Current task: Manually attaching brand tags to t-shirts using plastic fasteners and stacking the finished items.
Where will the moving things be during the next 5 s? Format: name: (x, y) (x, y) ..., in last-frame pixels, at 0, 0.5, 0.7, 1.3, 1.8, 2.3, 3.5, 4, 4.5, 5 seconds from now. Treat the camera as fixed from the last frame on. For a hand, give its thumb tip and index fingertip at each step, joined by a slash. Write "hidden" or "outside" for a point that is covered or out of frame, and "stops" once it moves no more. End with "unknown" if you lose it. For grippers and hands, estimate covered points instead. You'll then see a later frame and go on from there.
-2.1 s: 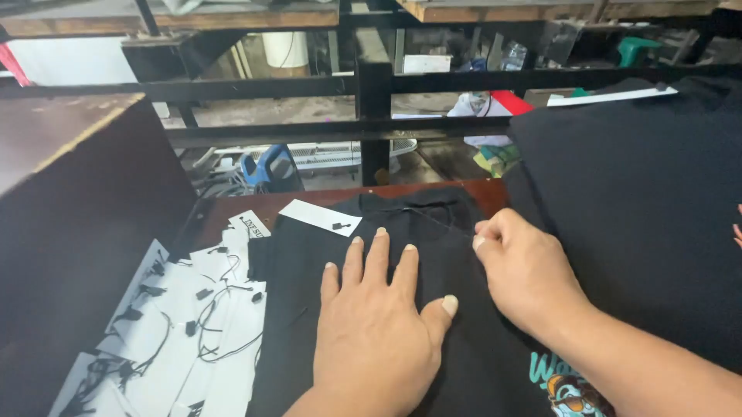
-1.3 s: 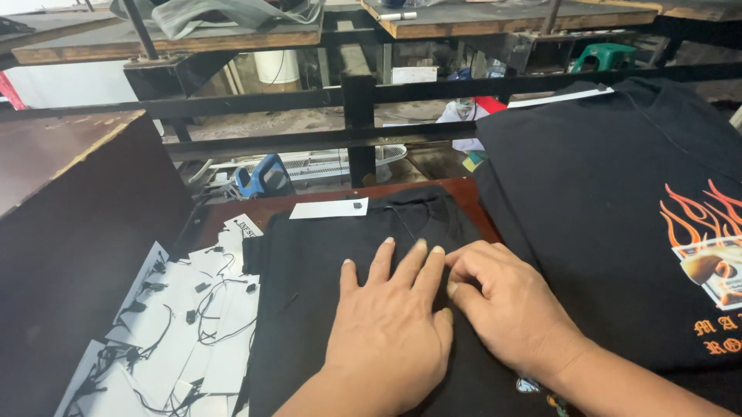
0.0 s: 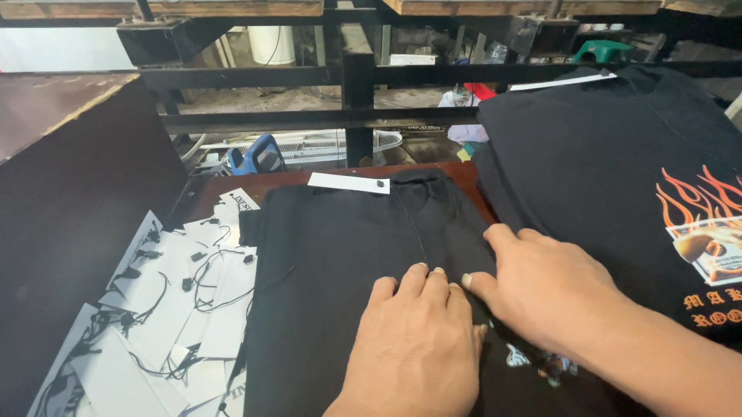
black t-shirt with teal Wats logo: (388, 307) (395, 308) (397, 307) (393, 318) (399, 330) (399, 330) (410, 322) (410, 320) (404, 321) (410, 320)
left hand: (478, 325)/(452, 316) (511, 362)/(469, 339) (557, 408)/(490, 320) outside/(528, 284) outside (431, 370)/(426, 392) (527, 397)/(536, 313) (542, 416)/(541, 324) (538, 408)/(537, 339) (532, 397)/(522, 335)
right hand: (474, 275)/(497, 249) (505, 290)/(522, 258) (511, 303)/(518, 242) (487, 262)/(462, 250) (509, 294)/(499, 245) (536, 238)/(530, 282) (444, 200)/(464, 208) (429, 197)/(450, 154) (445, 221)/(433, 187) (428, 245)/(426, 204)

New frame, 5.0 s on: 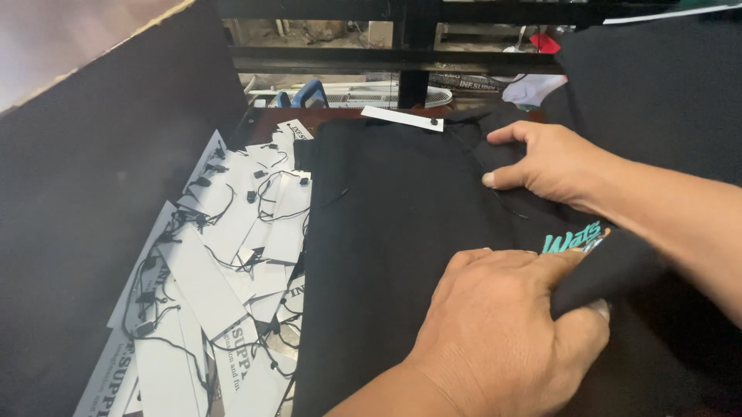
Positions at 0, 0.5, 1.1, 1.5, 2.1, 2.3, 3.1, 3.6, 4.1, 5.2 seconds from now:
black t-shirt with teal Wats logo: (452, 261) (455, 248) (544, 172) outside outside hidden outside outside outside outside
white hang tag with black string: (402, 118) (399, 111) (447, 76) (551, 22) outside outside outside outside outside outside
left hand: (594, 311)/(584, 264) (582, 317)/(595, 238) (638, 357)/(663, 253) outside outside outside outside outside outside outside
right hand: (485, 182)/(486, 142) (496, 156)/(489, 109) (552, 123)/(543, 66) (664, 66)/outside outside outside outside outside outside outside

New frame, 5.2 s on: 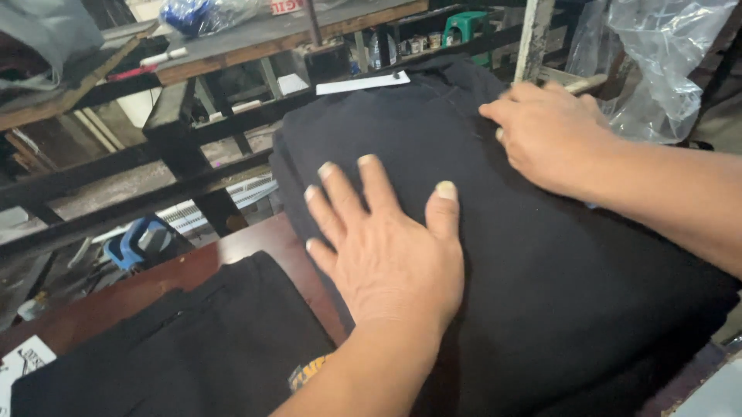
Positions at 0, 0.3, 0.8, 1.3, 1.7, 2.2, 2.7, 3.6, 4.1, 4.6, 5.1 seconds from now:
black t-shirt with teal Wats logo: (487, 226) (451, 240) (43, 347) stops
left hand: (443, 187)/(365, 161) (363, 222)/(301, 230) (293, 282)/(258, 264) outside/(99, 381) outside outside outside outside outside outside outside
right hand: (506, 138)/(482, 115) (486, 121)/(495, 101) (376, 142)/(377, 81) (200, 340)/(195, 293) (119, 407)/(117, 363) outside/(96, 381) outside outside outside outside outside

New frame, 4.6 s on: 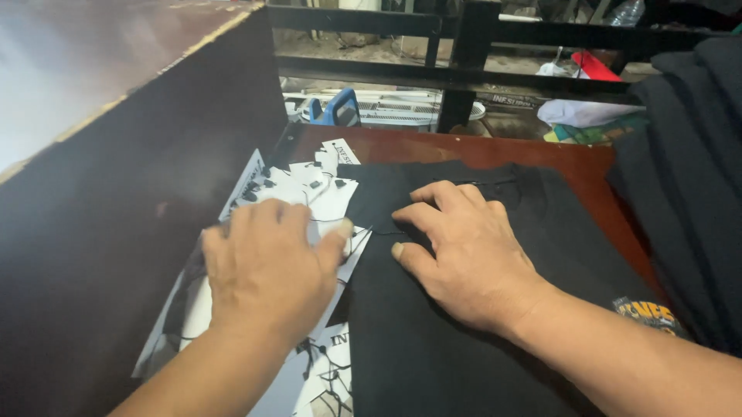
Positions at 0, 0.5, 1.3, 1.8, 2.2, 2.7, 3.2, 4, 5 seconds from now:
white hang tag with black string: hidden hidden hidden (310, 217) (316, 216) (309, 204) (309, 199) (283, 176) (339, 196)
left hand: (342, 226)/(303, 232) (351, 196)/(323, 197) (338, 192)/(323, 176) (310, 208)/(297, 171) (316, 186)/(307, 174) (284, 185)/(302, 161) (308, 176)/(294, 178) (269, 108)/(269, 125) (303, 174)/(297, 201)
right hand: (399, 246)/(397, 222) (402, 244)/(398, 223) (402, 243)/(398, 223) (399, 244)/(397, 221) (398, 244)/(397, 221) (399, 244)/(397, 222) (398, 244)/(396, 222) (399, 245)/(397, 224) (379, 142)/(377, 139)

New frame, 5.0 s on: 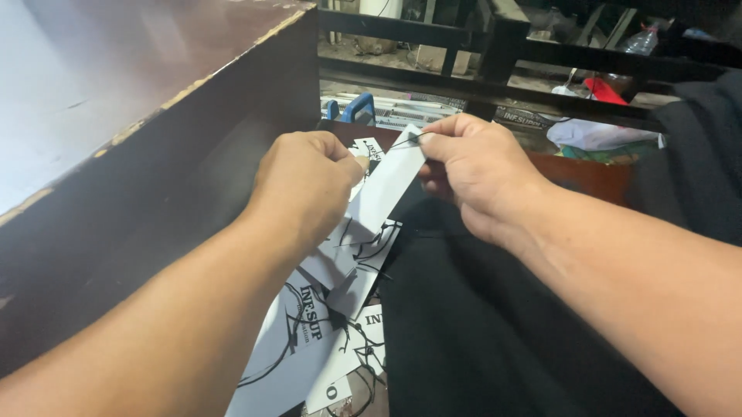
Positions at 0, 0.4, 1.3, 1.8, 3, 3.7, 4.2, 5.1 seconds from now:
white hang tag with black string: (385, 185) (459, 232) (473, 261) (477, 281) (411, 232) (407, 235) stops
left hand: (357, 161)/(351, 185) (367, 137)/(372, 144) (516, 189)/(506, 206) (520, 204)/(516, 219) (506, 254)/(482, 230) (454, 228)/(435, 221) (518, 244)/(528, 247) (515, 244)/(499, 270)
right hand: (424, 140)/(423, 137) (474, 164)/(466, 145) (535, 216)/(522, 199) (516, 236)/(523, 242) (558, 230)/(554, 231) (554, 240)/(543, 247) (548, 247)/(534, 257) (532, 258)/(526, 260)

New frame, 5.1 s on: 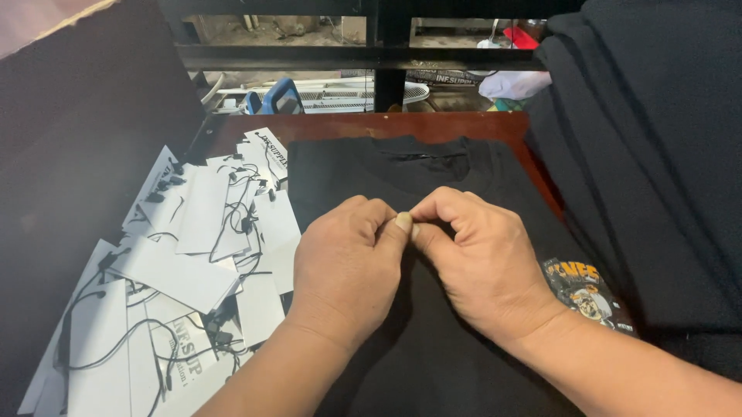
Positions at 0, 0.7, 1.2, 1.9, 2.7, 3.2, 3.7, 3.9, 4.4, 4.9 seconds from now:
left hand: (401, 217)/(393, 246) (408, 232)/(410, 229) (402, 224)/(404, 227) (397, 188)/(392, 199) (389, 166)/(390, 170) (394, 149)/(401, 154) (390, 152)/(397, 161) (394, 147)/(403, 157) (404, 152)/(407, 159) (389, 151)/(394, 159)
right hand: (416, 229)/(412, 232) (422, 223)/(418, 244) (424, 224)/(414, 221) (415, 233)/(417, 193) (429, 171)/(420, 165) (428, 166)/(418, 159) (429, 158)/(418, 158) (427, 157)/(416, 143) (416, 154)/(410, 162) (429, 164)/(425, 159)

